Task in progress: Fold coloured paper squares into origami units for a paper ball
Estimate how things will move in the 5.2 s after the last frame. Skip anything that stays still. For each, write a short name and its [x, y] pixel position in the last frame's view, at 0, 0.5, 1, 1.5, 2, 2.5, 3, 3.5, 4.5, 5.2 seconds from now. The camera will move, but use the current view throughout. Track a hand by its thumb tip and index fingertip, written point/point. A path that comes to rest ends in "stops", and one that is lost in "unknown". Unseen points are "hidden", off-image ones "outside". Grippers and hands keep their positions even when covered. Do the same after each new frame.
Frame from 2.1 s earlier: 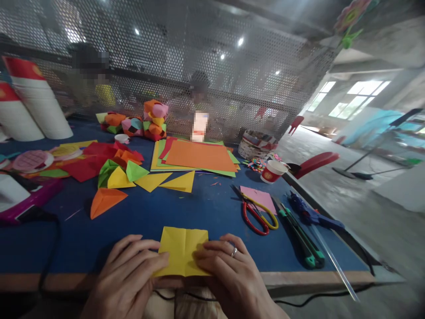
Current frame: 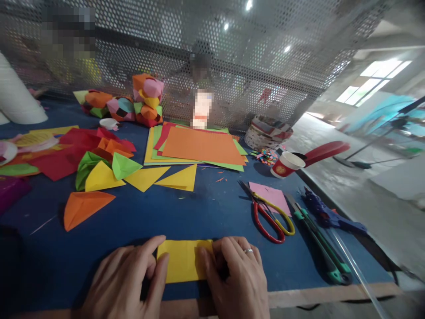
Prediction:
left hand: [160, 253]/[164, 237] [160, 264]/[173, 252] outside/[180, 287] [147, 317]/[180, 284] [143, 315]/[180, 284] [140, 311]/[184, 284] [132, 313]/[176, 291] [117, 305]/[157, 293] [175, 270]/[166, 228] [158, 274]/[157, 232]
right hand: [208, 244]/[214, 266] [207, 247]/[212, 238] [204, 252]/[200, 259] [196, 268]/[200, 256] [220, 267]/[218, 264] [225, 288]/[200, 275] [220, 297]/[191, 289] [221, 299]/[190, 289] [222, 297]/[191, 289] [222, 299]/[193, 285]

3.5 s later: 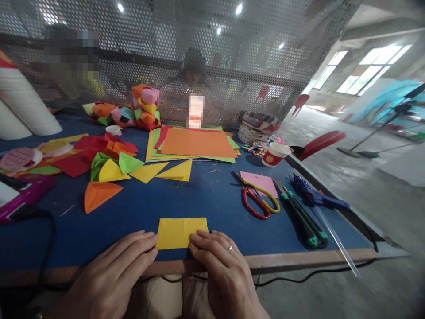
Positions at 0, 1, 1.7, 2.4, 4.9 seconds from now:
yellow paper square: [182, 233] [182, 233] [183, 232] [182, 232] [159, 244]
left hand: [130, 261]/[160, 254] [174, 238]/[165, 206] [160, 241]/[157, 210] [146, 248]/[157, 219] unknown
right hand: [210, 256]/[185, 248] [211, 256]/[186, 248] [210, 255]/[188, 247] [211, 256]/[188, 248] [188, 232]/[172, 244]

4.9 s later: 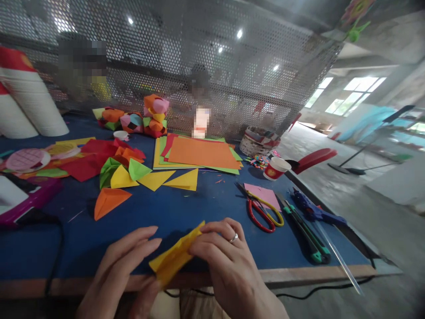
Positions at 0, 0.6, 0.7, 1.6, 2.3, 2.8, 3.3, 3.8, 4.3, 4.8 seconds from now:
yellow paper square: [177, 256] [184, 272] [183, 269] [195, 241] [193, 244] [191, 244] [191, 242] [191, 241] [190, 238] [192, 235]
right hand: [207, 245]/[190, 256] [209, 260]/[198, 273] [213, 258]/[202, 270] [215, 257]/[202, 261] [219, 252]/[200, 256] [212, 256]/[193, 262] [209, 253]/[204, 263] [200, 254]/[200, 259] [196, 248]/[201, 251] [200, 239]/[202, 243]

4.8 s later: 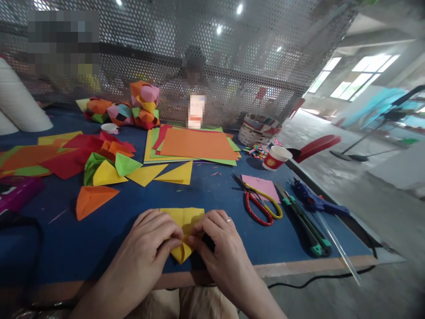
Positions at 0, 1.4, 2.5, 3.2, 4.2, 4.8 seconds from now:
left hand: [179, 232]/[180, 240] [152, 279]/[184, 257] [158, 274]/[187, 260] [149, 282]/[178, 263] [150, 281]/[185, 264] [154, 280]/[184, 261]
right hand: [192, 235]/[194, 240] [192, 233]/[193, 239] [194, 235]/[199, 240] [190, 236]/[197, 240] [188, 236]/[196, 241] [193, 236]/[201, 236]

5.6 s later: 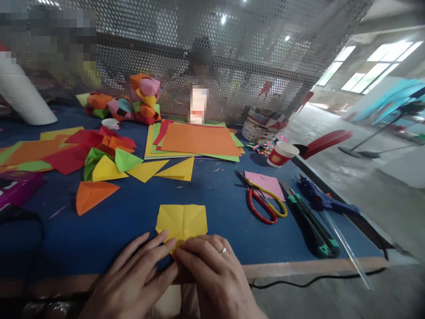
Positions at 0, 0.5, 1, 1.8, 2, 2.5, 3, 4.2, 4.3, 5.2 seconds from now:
left hand: [155, 281]/[177, 264] [149, 276]/[182, 258] [144, 276]/[181, 260] [159, 278]/[173, 253] [162, 276]/[175, 254] [157, 257]/[164, 235] [157, 257]/[166, 235] [173, 288]/[183, 267] [172, 289]/[184, 267] [155, 285]/[172, 264]
right hand: [191, 262]/[175, 252] [189, 264]/[172, 255] [187, 266]/[167, 248] [188, 278]/[173, 262] [187, 283]/[174, 263] [188, 283]/[173, 267] [189, 282]/[173, 267] [218, 229]/[205, 212] [211, 222]/[200, 201] [210, 236]/[189, 225]

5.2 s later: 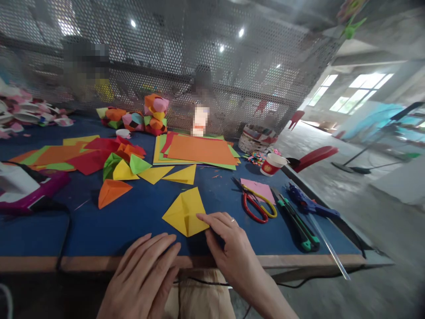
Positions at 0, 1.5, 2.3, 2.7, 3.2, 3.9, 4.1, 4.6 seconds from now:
yellow paper square: [187, 213] [194, 224] [189, 220] [188, 219] [189, 221] stops
left hand: [165, 265]/[180, 247] [172, 251]/[183, 237] [162, 250]/[181, 239] [170, 254]/[187, 239] [174, 256]/[187, 243] [163, 259]/[183, 246] [165, 256]/[183, 242] [162, 255]/[181, 244]
right hand: [211, 227]/[194, 218] [203, 243]/[191, 247] [194, 228]/[197, 233] [195, 227]/[199, 234] [196, 228]/[197, 225] [203, 229]/[203, 217] [188, 235]/[198, 215] [211, 231]/[209, 211]

